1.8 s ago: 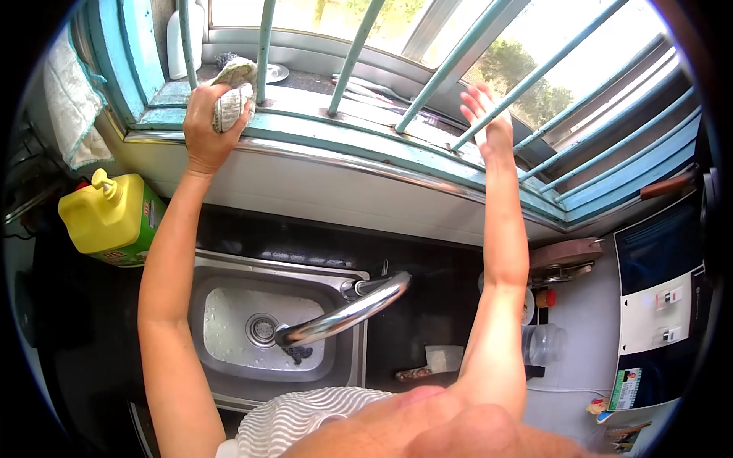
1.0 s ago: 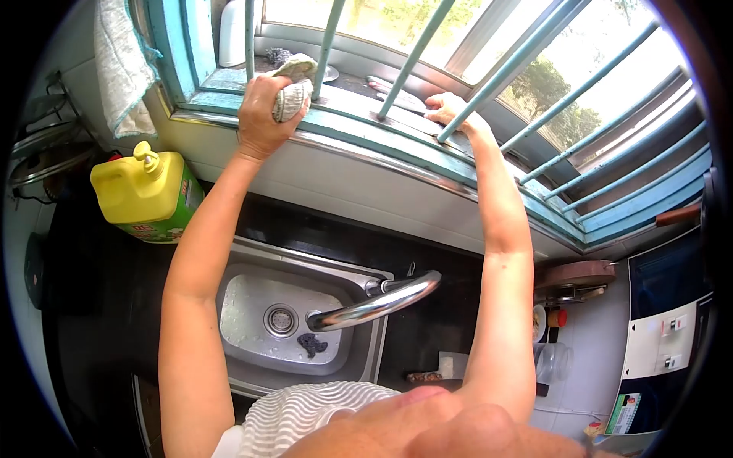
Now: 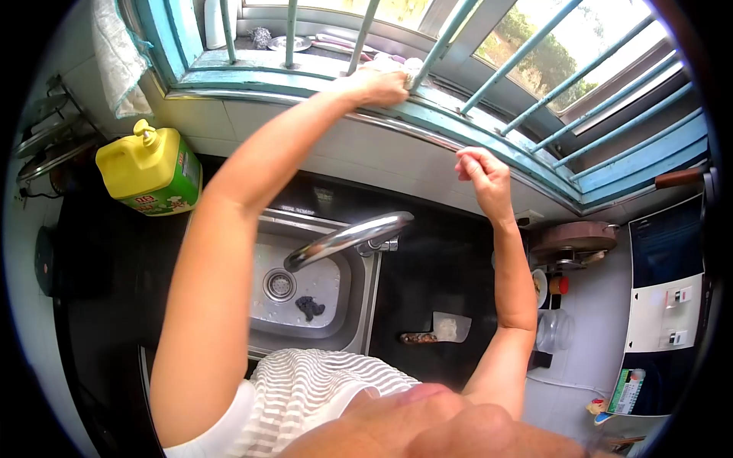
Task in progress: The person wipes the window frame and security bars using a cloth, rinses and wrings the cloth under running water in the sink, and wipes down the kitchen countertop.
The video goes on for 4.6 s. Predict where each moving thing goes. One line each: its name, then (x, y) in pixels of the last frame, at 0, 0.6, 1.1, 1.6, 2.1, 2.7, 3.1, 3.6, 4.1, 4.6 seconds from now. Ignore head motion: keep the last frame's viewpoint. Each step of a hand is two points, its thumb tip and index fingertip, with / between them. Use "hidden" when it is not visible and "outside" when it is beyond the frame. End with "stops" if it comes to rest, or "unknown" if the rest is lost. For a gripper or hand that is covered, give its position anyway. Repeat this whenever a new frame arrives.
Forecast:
grey-beige cleaning cloth: (401, 69) (466, 146) (208, 81) (218, 206) (234, 314) (256, 324) (273, 298) (286, 308) (289, 305) (293, 295)
cleaver with wooden handle: (441, 330) (441, 330) (441, 330) (441, 330) (441, 330) (441, 330) (440, 332) (453, 323) (587, 247) (592, 181)
left hand: (396, 89)/(397, 86) (438, 157)/(449, 158) (196, 103)/(202, 91) (189, 207)/(208, 191) (232, 306)/(234, 286) (258, 301)/(263, 298) (257, 282)/(267, 278) (274, 284)/(283, 282) (279, 281)/(288, 280) (279, 275)/(287, 274)
right hand: (466, 158)/(459, 155) (458, 226)/(456, 221) (484, 286)/(480, 284) (421, 325)/(415, 322) (368, 332)/(364, 326) (349, 338)/(350, 328) (399, 348)/(406, 337) (440, 354)/(443, 350) (580, 287)/(583, 279) (593, 201)/(591, 195)

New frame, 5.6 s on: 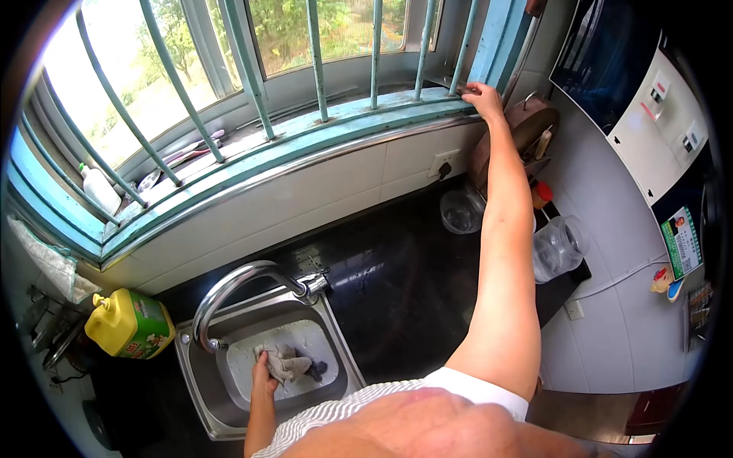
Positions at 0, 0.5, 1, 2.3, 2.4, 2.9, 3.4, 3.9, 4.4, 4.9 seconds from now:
grey-beige cleaning cloth: (286, 365) (281, 362) (267, 367) (249, 356) (252, 355) (251, 371) (256, 366) (256, 362) (254, 352) (256, 352)
cleaver with wooden handle: (458, 88) (464, 92) (467, 96) stops
left hand: (264, 351)/(271, 347) (258, 352)/(267, 348) (251, 356)/(259, 351) (233, 347)/(242, 341) (236, 345)/(245, 340) (234, 363)/(243, 357) (239, 358)/(248, 352) (240, 357)/(247, 351) (240, 343)/(248, 336) (238, 340)/(248, 332)
right hand: (463, 96)/(467, 86) (471, 104)/(474, 91) (470, 105)/(490, 91) (243, 95)/(237, 77) (247, 97)/(241, 81) (240, 93)/(246, 63) (236, 87)/(243, 63) (244, 53)/(263, 52) (246, 55)/(265, 52) (245, 44)/(258, 46)

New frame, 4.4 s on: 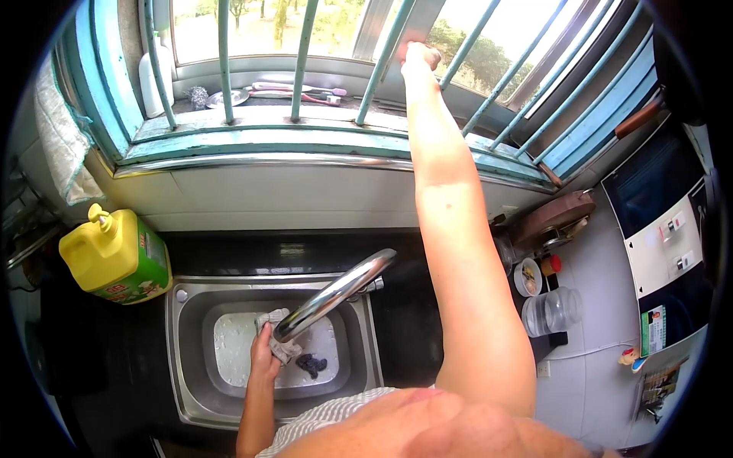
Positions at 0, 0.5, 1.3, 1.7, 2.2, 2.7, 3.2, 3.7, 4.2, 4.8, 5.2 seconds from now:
grey-beige cleaning cloth: (282, 338) (306, 342) (296, 344) (294, 338) (293, 345) (290, 344) (294, 341) (291, 358) (280, 347) (288, 347) (288, 339)
left hand: (267, 324)/(277, 317) (287, 325)/(301, 318) (286, 328)/(297, 320) (273, 322)/(290, 311) (271, 325)/(285, 321) (268, 324)/(279, 324) (275, 323)/(288, 321) (298, 347)/(301, 322) (257, 334)/(283, 335) (279, 330)/(288, 330) (277, 342)/(274, 329)
right hand: (406, 37)/(417, 45) (417, 29)/(421, 37) (429, 24)/(426, 44) (373, 83)/(381, 72) (384, 260)/(391, 252) (374, 259)/(367, 265) (377, 262)/(369, 266) (299, 341)/(291, 327) (269, 341)/(272, 338) (280, 324)/(287, 325) (279, 338)/(276, 333)

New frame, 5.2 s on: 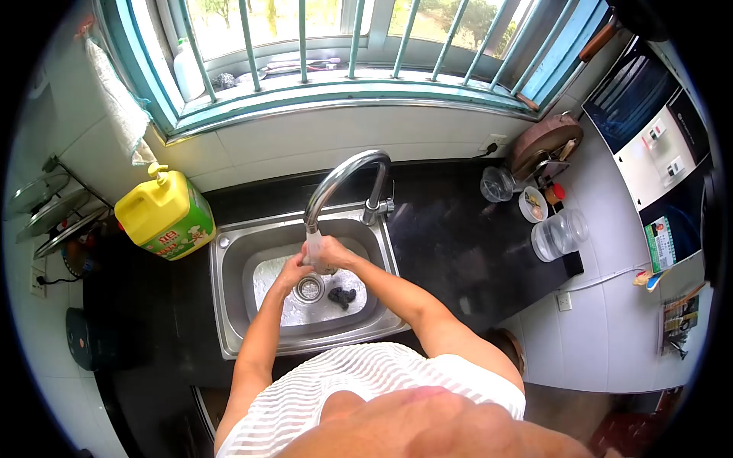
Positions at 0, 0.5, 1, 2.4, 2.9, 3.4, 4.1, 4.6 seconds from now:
grey-beige cleaning cloth: (317, 259) (316, 265) (307, 270) (311, 276) (311, 277) (319, 266) (321, 258) (327, 268)
left hand: (308, 266)/(305, 255) (301, 248)/(307, 250) (301, 246)/(311, 246) (307, 261)/(316, 263) (305, 267)/(311, 265) (322, 255)/(305, 253) (332, 265)/(329, 263) (329, 259)/(334, 263)
right hand: (309, 255)/(307, 253) (322, 251)/(322, 244) (292, 252)/(295, 252) (301, 258)/(307, 258) (303, 277)/(297, 270) (314, 251)/(313, 248) (307, 253)/(308, 240) (317, 249)/(313, 239)

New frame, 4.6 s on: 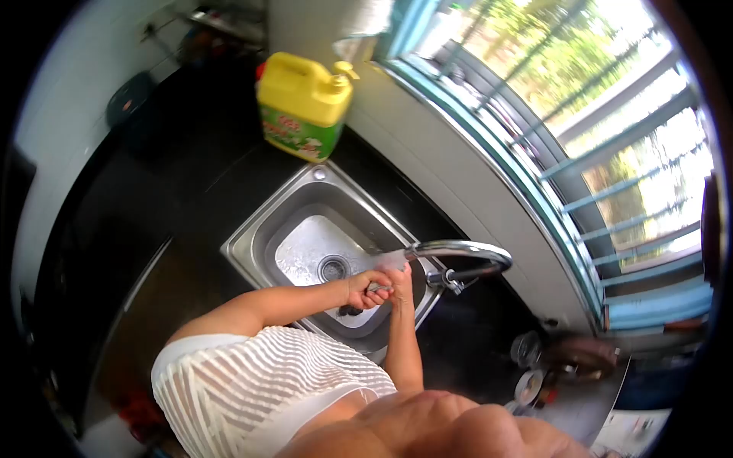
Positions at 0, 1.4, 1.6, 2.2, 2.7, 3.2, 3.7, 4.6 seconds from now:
grey-beige cleaning cloth: (378, 286) (358, 282) (368, 283) (382, 277) (370, 259) (362, 271) (350, 264) (387, 307)
left hand: (388, 282)/(387, 289) (363, 295)/(352, 290) (370, 296)/(363, 297) (377, 285)/(383, 296) (371, 281)/(371, 275) (361, 283)/(361, 264) (339, 284)/(345, 266) (371, 317)/(380, 304)
right hand: (387, 266)/(392, 255) (475, 283)/(476, 281) (471, 280)/(463, 274) (378, 270)/(388, 263) (357, 248)/(364, 255) (373, 258)/(372, 254) (362, 276)/(359, 270) (436, 320)/(439, 308)

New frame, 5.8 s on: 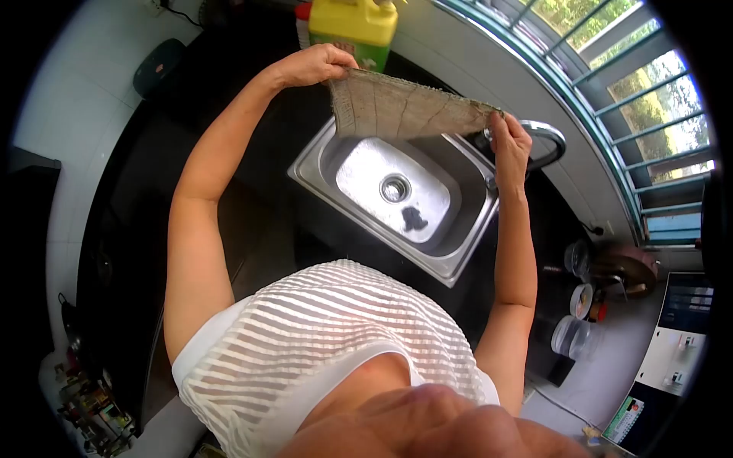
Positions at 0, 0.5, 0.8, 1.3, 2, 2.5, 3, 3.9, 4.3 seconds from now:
grey-beige cleaning cloth: (407, 106) (333, 9) (359, 25) (356, 19) stops
left hand: (342, 76)/(352, 75) outside outside (282, 24)/outside (164, 84)/(161, 66) (148, 66)/(140, 53) (116, 52)/(102, 52) (154, 215)/(151, 213) (214, 206)/(202, 193)
right hand: (494, 114)/(488, 117) outside/(410, 8) (386, 54)/(382, 60) (387, 115)/(389, 129) (350, 169)/(349, 178) (360, 186)/(359, 193) (387, 194)/(383, 194) (376, 166)/(379, 165) (375, 192)/(376, 193)

